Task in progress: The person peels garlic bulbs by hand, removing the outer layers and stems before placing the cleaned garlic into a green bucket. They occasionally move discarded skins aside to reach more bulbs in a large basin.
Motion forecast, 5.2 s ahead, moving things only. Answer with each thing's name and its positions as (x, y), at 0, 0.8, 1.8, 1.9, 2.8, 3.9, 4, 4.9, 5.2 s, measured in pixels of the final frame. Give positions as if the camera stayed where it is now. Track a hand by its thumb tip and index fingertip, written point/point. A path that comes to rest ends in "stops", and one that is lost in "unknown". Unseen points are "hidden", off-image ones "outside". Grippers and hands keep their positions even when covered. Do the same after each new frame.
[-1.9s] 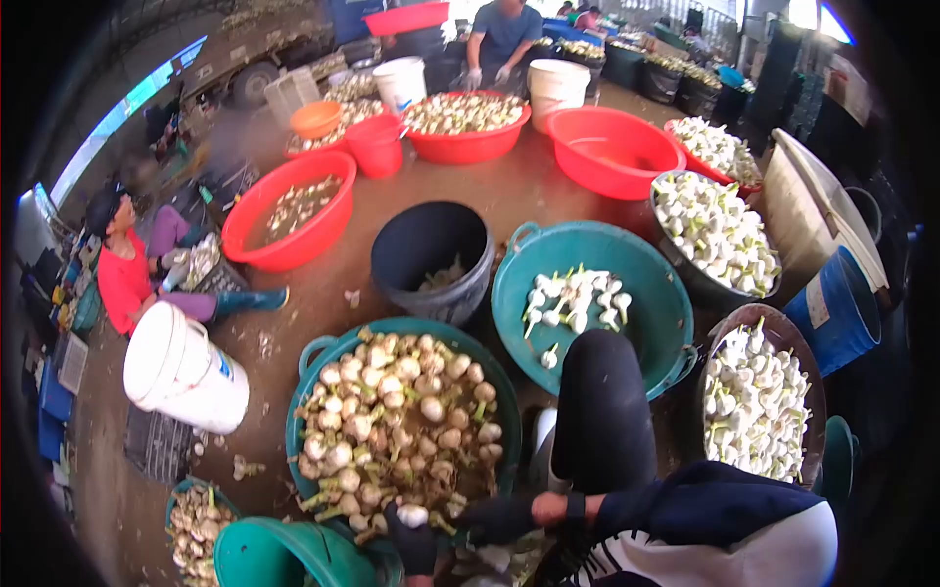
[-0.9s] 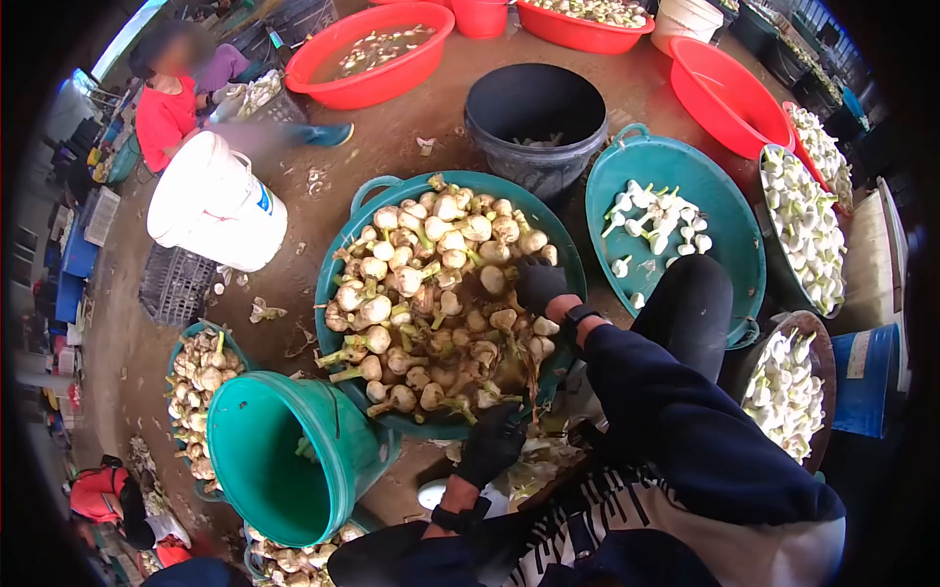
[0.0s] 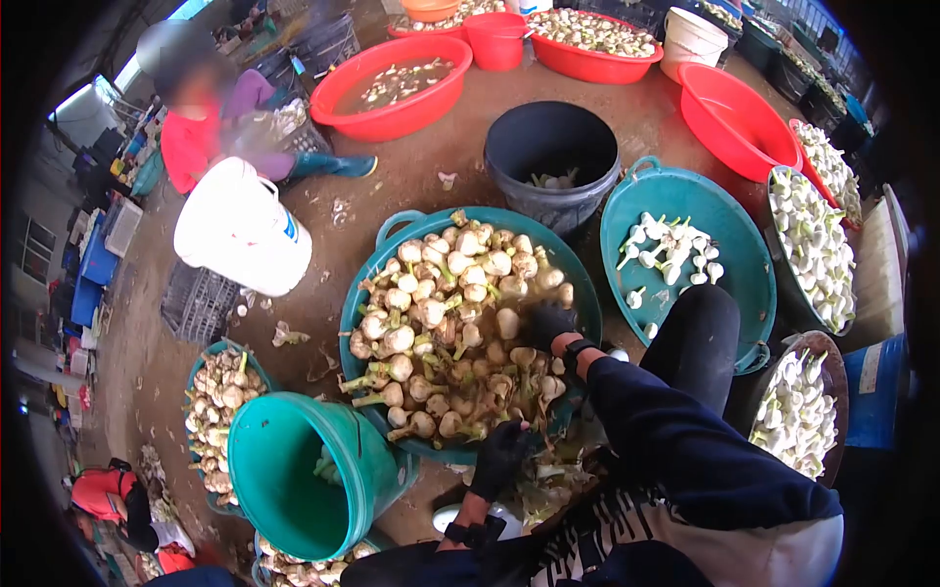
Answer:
garlic bulb with stem: hidden (479, 414) (475, 413) (477, 414) (484, 419) (492, 428) (495, 431) (514, 436) (505, 459)
left hand: (528, 434)/(525, 428) (491, 423)/(488, 400) (488, 423)/(463, 410) (490, 426)/(464, 411) (489, 429)/(470, 411) (494, 430)/(491, 407) (502, 434)/(495, 413) (520, 442)/(504, 413) (490, 463)/(508, 431)
right hand: (519, 335)/(529, 315) (506, 416)/(496, 395) (502, 407)/(499, 404) (502, 409)/(501, 404) (506, 418)/(509, 411) (516, 423)/(511, 414) (517, 424)/(515, 415) (524, 400)/(527, 402) (549, 373)/(558, 370)

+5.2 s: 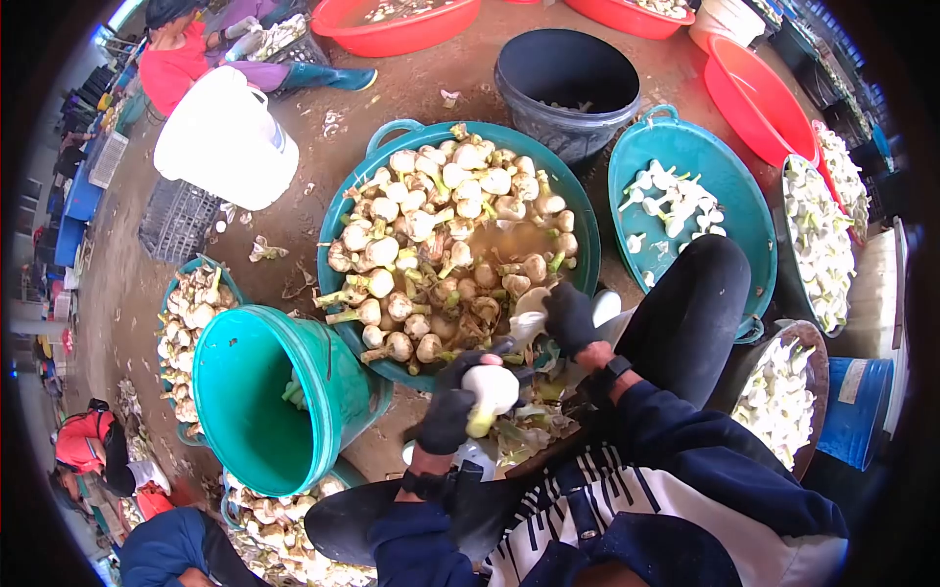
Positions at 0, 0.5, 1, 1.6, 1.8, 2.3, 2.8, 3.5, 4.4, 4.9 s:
garlic bulb with stem: (491, 390) (255, 371) hidden hidden hidden hidden hidden hidden hidden hidden
garlic bulb with stem: hidden hidden hidden (449, 322) (438, 327) (449, 333) (463, 344) (468, 345) (484, 353) (326, 366)
left hand: (474, 393)/(496, 358) (249, 400)/(263, 344) (395, 339)/(413, 319) (454, 333)/(438, 318) (447, 337)/(434, 323) (463, 345)/(442, 332) (456, 354)/(449, 323) (477, 352)/(470, 326) (480, 358)/(471, 334) (296, 389)/(316, 330)
right hand: (541, 303)/(551, 301) (509, 300)/(507, 282) (505, 217)/(499, 208) (460, 342)/(456, 298) (463, 329)/(462, 309) (476, 331)/(478, 326) (531, 300)/(525, 294) (492, 342)/(490, 338) (502, 328)/(500, 336) (501, 346)/(504, 340)

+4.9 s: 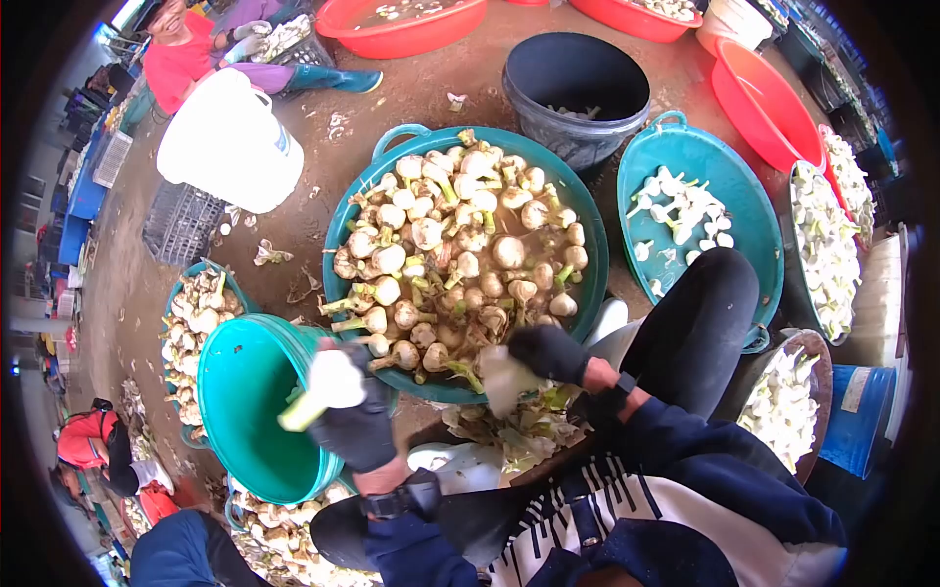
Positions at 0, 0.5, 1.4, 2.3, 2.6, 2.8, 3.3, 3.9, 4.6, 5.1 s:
garlic bulb with stem: hidden hidden (454, 342) (461, 352) (461, 357) (469, 357) (488, 369) (490, 368) (459, 391) hidden
left hand: (304, 404)/(323, 345) (412, 352)/(427, 337) (461, 358)/(438, 339) (464, 366)/(442, 343) (446, 372)/(444, 333) (452, 369)/(455, 331) (504, 388)/(487, 350) (499, 377)/(481, 354) (438, 414)/(435, 368) (335, 381)/(358, 340)
right hand: (509, 357)/(511, 351) (497, 268)/(506, 233) (486, 351)/(485, 336) (506, 330)/(507, 324) (544, 324)/(527, 303) (498, 361)/(489, 340) (507, 359)/(508, 351) (509, 353)/(513, 353) (519, 320)/(527, 319) (480, 249)/(483, 220)

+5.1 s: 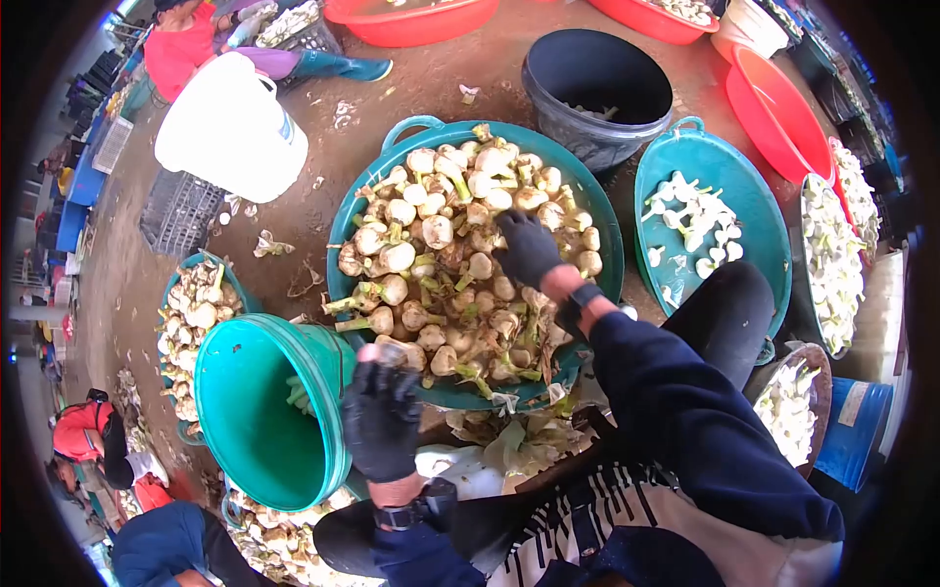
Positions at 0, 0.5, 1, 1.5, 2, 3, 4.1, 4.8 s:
large garlic bulb with stem: hidden (508, 270) (466, 352) (469, 359) (470, 356) (489, 364) (487, 368) (508, 383)
left hand: (345, 393)/(368, 349) (444, 356)/(468, 341) (467, 369)/(452, 338) (480, 373)/(447, 353) (478, 370)/(449, 353) (489, 382)/(468, 356) (476, 377)/(492, 351) (513, 403)/(503, 359)
right hand: (495, 251)/(499, 221) (517, 257)/(529, 247) (507, 338)/(507, 316) (502, 357)/(501, 353) (503, 371)/(502, 361) (522, 345)/(528, 335) (514, 374)/(513, 358) (528, 363)/(527, 357)

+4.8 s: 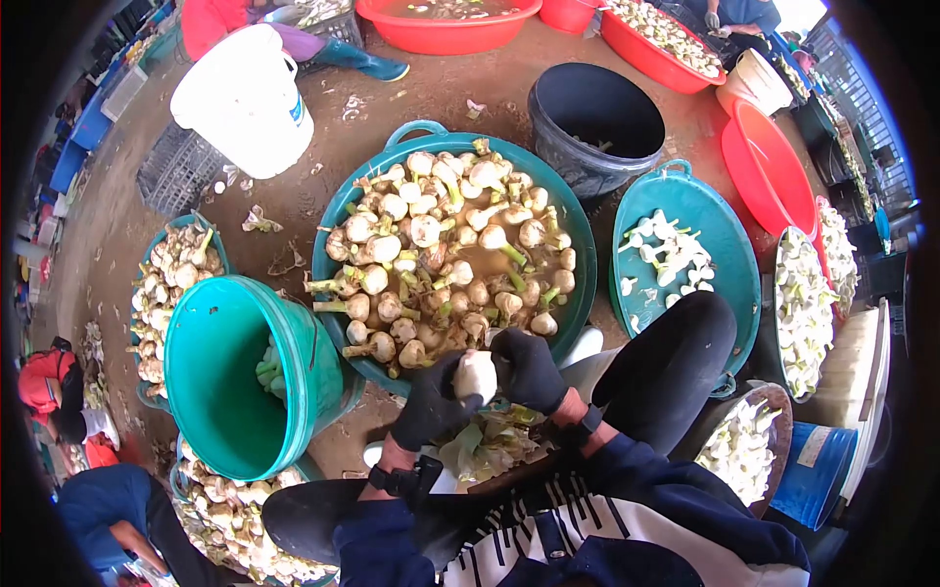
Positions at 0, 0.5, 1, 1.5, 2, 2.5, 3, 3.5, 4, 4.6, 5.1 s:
large garlic bulb with stem: (474, 376) (476, 369) (436, 370) hidden hidden hidden hidden hidden hidden hidden hidden
garlic bulb with green stem: (493, 236) (493, 236) (493, 236) (493, 236) (467, 301) (439, 341) (449, 352) (455, 355) (460, 362) (456, 355) (462, 369)
left hand: (478, 394)/(473, 353) (485, 386)/(476, 370) (412, 388)/(425, 343) (364, 351)/(387, 331) (434, 336)/(453, 326) (452, 355)/(427, 330) (455, 365)/(444, 332) (455, 369)/(448, 336) (459, 379)/(456, 345) (458, 376)/(445, 347) (467, 377)/(451, 359)
right hand: (496, 359)/(496, 353) (492, 355)/(491, 355) (531, 324)/(526, 328) (499, 289)/(508, 263) (497, 314)/(490, 299) (463, 350)/(463, 329) (477, 357)/(474, 352) (482, 361)/(483, 354) (482, 371)/(489, 363) (487, 369)/(485, 344) (484, 382)/(490, 375)

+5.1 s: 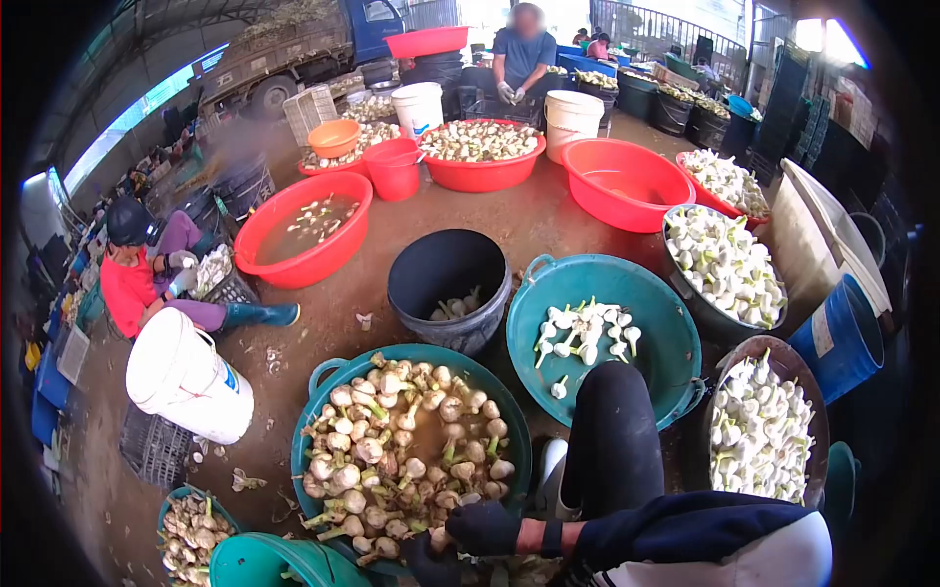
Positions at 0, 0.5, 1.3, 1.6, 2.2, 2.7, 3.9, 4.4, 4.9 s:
garlic bulb with green stem: (439, 539) (453, 539) (435, 541) (440, 541) (453, 540) (465, 538) hidden hidden hidden
left hand: (449, 541)/(430, 535) (456, 552)/(439, 532) (452, 545)/(420, 514) (457, 546)/(425, 515) (474, 543)/(443, 518) (472, 551)/(449, 521) (444, 534)/(432, 518) (435, 535)/(421, 523) (442, 537)/(425, 526)
right hand: (460, 540)/(462, 533) (476, 512)/(479, 504) (459, 536)/(450, 530) (461, 533)/(454, 528) (466, 531)/(466, 527) (472, 511)/(478, 509) (463, 466)/(475, 447) (443, 518)/(444, 510) (453, 523)/(451, 519)

